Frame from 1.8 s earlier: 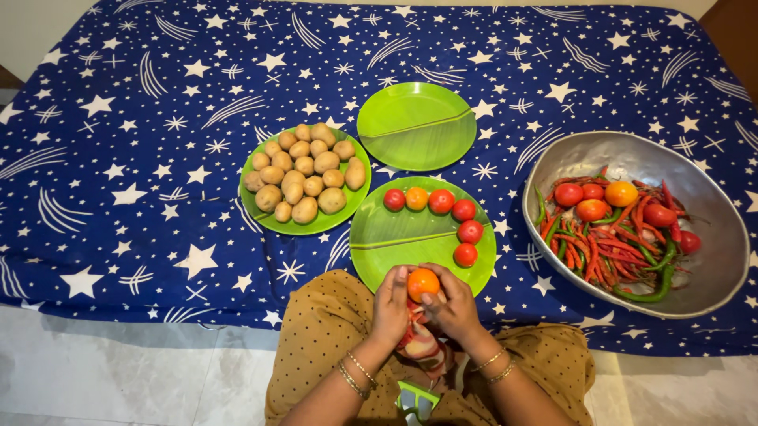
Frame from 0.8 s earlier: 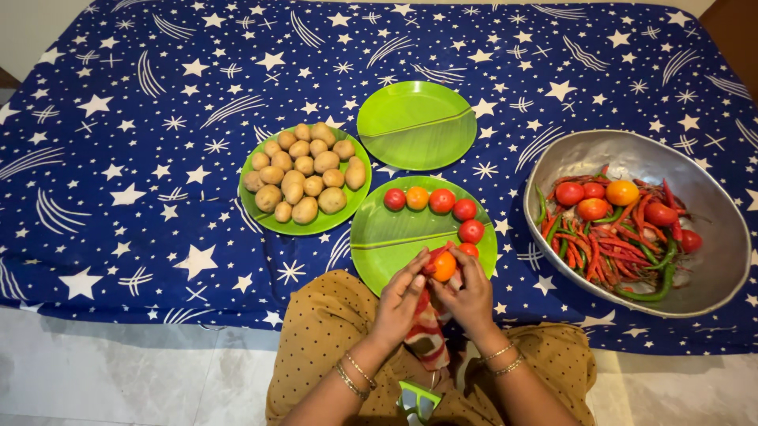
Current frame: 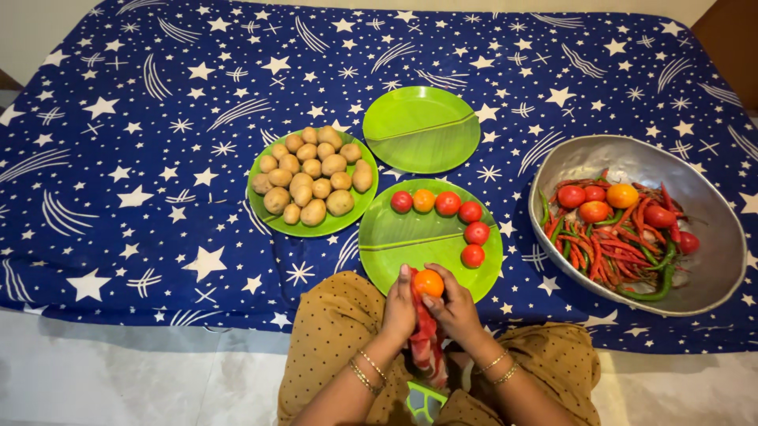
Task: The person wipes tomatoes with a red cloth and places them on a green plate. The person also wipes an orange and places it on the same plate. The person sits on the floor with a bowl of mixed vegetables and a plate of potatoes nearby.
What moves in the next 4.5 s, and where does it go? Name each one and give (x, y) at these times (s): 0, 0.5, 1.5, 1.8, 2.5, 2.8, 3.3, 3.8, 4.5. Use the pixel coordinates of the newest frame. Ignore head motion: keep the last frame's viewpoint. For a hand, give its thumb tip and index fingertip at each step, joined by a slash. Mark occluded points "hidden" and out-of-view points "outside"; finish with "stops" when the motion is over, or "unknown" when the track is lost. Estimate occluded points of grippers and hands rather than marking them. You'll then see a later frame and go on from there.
red patterned cloth: (426, 337) (423, 315) (420, 312) (436, 317) (433, 355) (432, 358) (437, 357) (467, 384) outside
small orange fruit: (428, 284) (415, 240) (384, 213) (390, 217) stops
orange-red tomato: (595, 212) (595, 212) (595, 212) (595, 212) (599, 214) (592, 213) (585, 219) (549, 300) (519, 305)
left hand: (404, 269)/(424, 281) (402, 267)/(405, 255) (399, 270)/(409, 261) (427, 282)/(439, 277) (455, 420)/(452, 402) (469, 422)/(471, 414) outside/(461, 417) (493, 364)/(482, 354) outside/(640, 404)
right hand: (423, 295)/(429, 266) (412, 258)/(421, 228) (382, 229)/(386, 203) (421, 223)/(440, 197) (591, 222)/(609, 211) (589, 217)/(605, 208) (577, 232)/(598, 216) (535, 302)/(557, 290) (544, 312)/(520, 303)

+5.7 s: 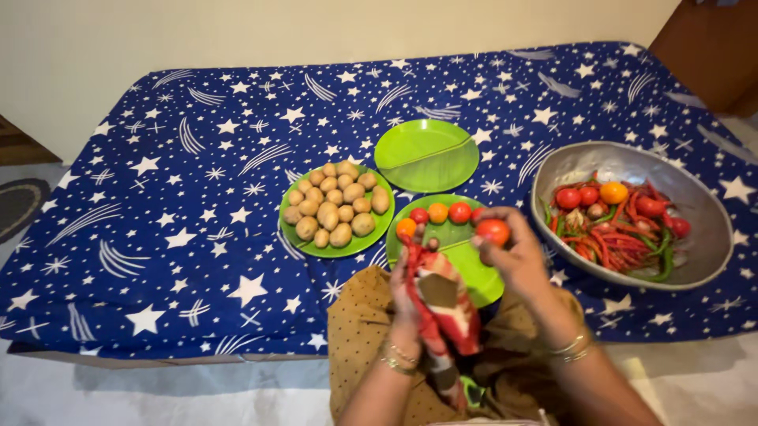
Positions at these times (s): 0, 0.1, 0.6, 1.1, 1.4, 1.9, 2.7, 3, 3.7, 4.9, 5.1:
red patterned cloth: (441, 305) (436, 305) (445, 289) (461, 283) (452, 276) (441, 275) (451, 296) (445, 307) (442, 304) (450, 302) (451, 297)
orange-red tomato: (493, 232) (476, 234) (464, 241) (494, 238) (513, 226) (471, 237) (459, 251) (454, 259) (459, 252) (456, 255) (460, 245)
left hand: (404, 250)/(421, 233) (401, 238)/(418, 226) (433, 240)/(426, 227) (461, 258)/(452, 238) (434, 250)/(447, 246) (427, 248)/(442, 238) (449, 249)/(457, 238) (429, 248)/(455, 247) (430, 245)/(455, 265) (433, 246)/(450, 250) (446, 250)/(454, 244)
right hand: (475, 239)/(484, 218) (456, 248)/(463, 223) (446, 262)/(451, 240) (481, 249)/(480, 239) (499, 229)/(500, 225) (457, 265)/(468, 233) (454, 270)/(445, 233) (442, 286)/(435, 242) (450, 274)/(444, 240) (439, 272)/(443, 241) (448, 267)/(453, 228)

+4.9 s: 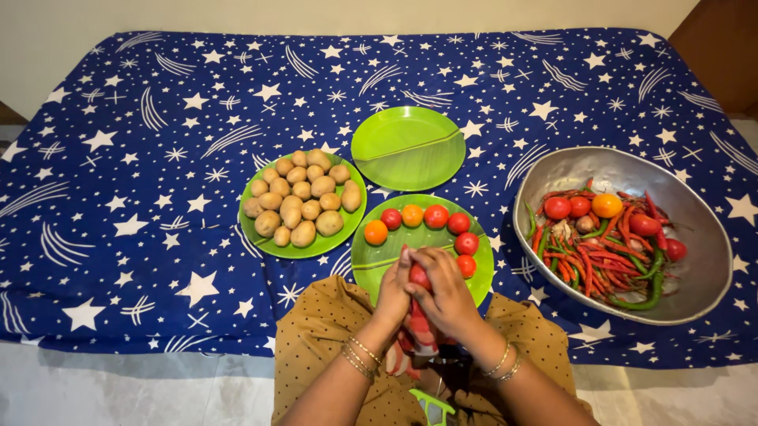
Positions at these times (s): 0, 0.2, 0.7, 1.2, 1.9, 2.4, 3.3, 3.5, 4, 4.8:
red patterned cloth: (418, 317) (419, 314) (422, 329) (430, 326) (425, 333) (435, 322) (417, 319) (420, 306) (450, 358) (444, 347)
orange-red tomato: (420, 277) (423, 270) (442, 275) (437, 286) (444, 299) (446, 274) (415, 265) (425, 250) (380, 260) (367, 250)
left hand: (405, 253)/(427, 255) (416, 262)/(430, 250) (436, 272)/(443, 286) (431, 266)/(442, 279) (441, 278)/(454, 292) (437, 270)/(446, 269) (396, 251)/(410, 252) (406, 262)/(413, 255) (490, 345)/(488, 350) (470, 318)/(470, 327)
right hand: (407, 285)/(414, 250) (414, 284)/(426, 238) (438, 279)/(440, 235) (446, 266)/(439, 231) (455, 277)/(440, 239) (461, 261)/(448, 233) (413, 281)/(413, 244) (420, 264)/(426, 235) (387, 275)/(378, 249) (373, 265)/(375, 243)

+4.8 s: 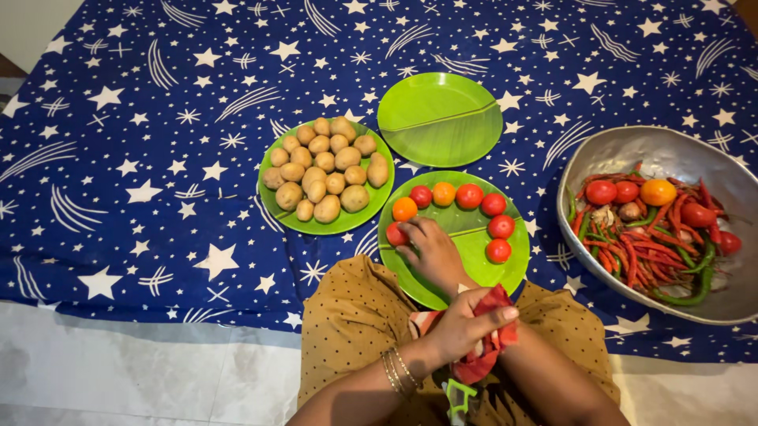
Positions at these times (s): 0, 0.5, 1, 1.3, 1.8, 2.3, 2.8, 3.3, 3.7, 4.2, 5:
red patterned cloth: (480, 341) (520, 317) (497, 326) (494, 321) (493, 320) (489, 314) (470, 294) (479, 278) (494, 294) (498, 287) (499, 305)
red tomato: (600, 192) (600, 192) (600, 192) (600, 192) (625, 253) (616, 261) (545, 257) hidden hidden hidden hidden
large steel bowl: (667, 225) (667, 225) (679, 227) (691, 234) (702, 243) stops
left hand: (510, 313)/(508, 321) (518, 319)/(510, 305) (505, 301)/(505, 307) (493, 282)/(496, 285) (483, 294)/(490, 281) (472, 296)/(488, 272) (450, 280)/(454, 241) (503, 295)/(512, 267) (503, 311)/(513, 277) (513, 322)/(485, 251) (509, 296)/(489, 265)
right hand: (401, 250)/(403, 226) (543, 208)/(565, 186) (580, 274)/(582, 256) (720, 343)/(702, 313) (598, 254)/(632, 231) (594, 265)/(618, 255) (533, 263)/(535, 238) (479, 284)/(472, 262) (527, 275)/(491, 262) (501, 280)/(504, 253) (515, 270)/(504, 263)

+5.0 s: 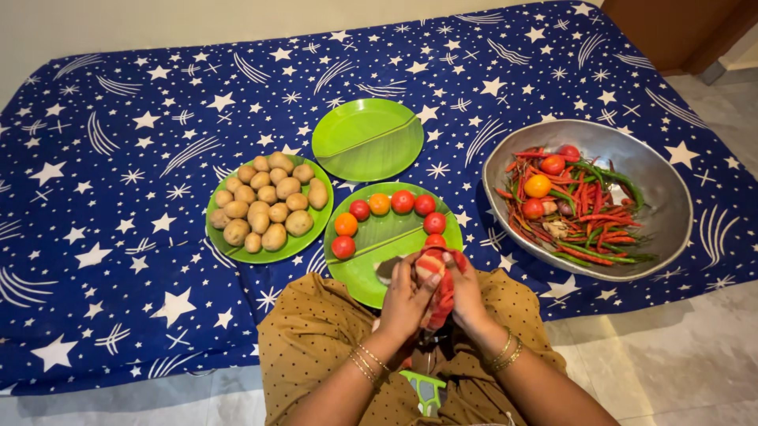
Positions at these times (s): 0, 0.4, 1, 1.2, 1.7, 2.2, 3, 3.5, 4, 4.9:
red patterned cloth: (436, 290) (433, 301) (423, 297) (423, 300) (415, 296) (413, 301) (417, 297) (424, 307) (422, 313) (436, 306)
left hand: (437, 278)/(419, 255) (436, 274)/(431, 260) (396, 256)/(423, 258) (402, 256)/(422, 255) (417, 260)/(418, 250) (391, 252)/(418, 251) (418, 262)/(426, 253) (411, 265)/(434, 263) (411, 263)/(436, 286) (434, 275)/(442, 265)
right hand: (447, 256)/(437, 252) (437, 260)/(434, 253) (429, 269)/(431, 249) (423, 276)/(427, 252) (433, 277)/(425, 254) (414, 282)/(419, 257) (422, 294)/(424, 260) (439, 268)/(426, 270) (454, 254)/(439, 256) (455, 257)/(433, 259)

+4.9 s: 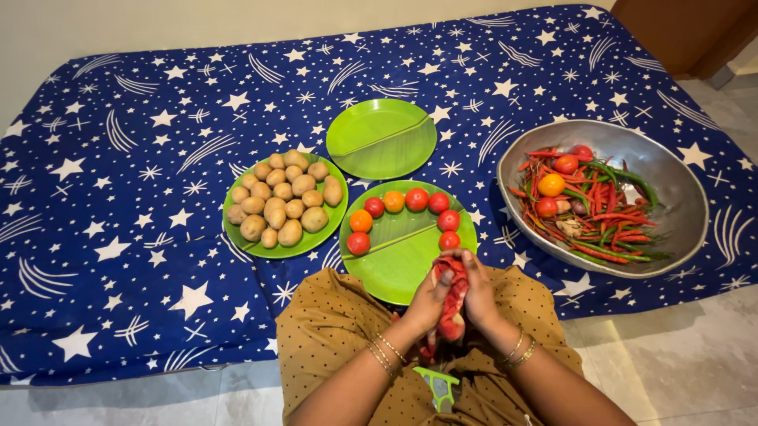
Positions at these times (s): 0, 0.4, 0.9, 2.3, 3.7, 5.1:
red patterned cloth: (450, 302) (446, 302) (421, 290) (438, 306) (446, 300) (412, 296)
red tomato: hidden hidden hidden (447, 267) hidden (421, 287)
left hand: (448, 270)/(456, 262) (446, 265)/(453, 260) (431, 265)/(419, 245) (421, 259)/(450, 273) (433, 270)/(456, 285) (395, 250)/(417, 254)
right hand: (470, 253)/(447, 255) (467, 263)/(445, 246) (428, 283)/(426, 250) (459, 274)/(445, 249) (463, 261)/(436, 258) (424, 308)/(428, 267)

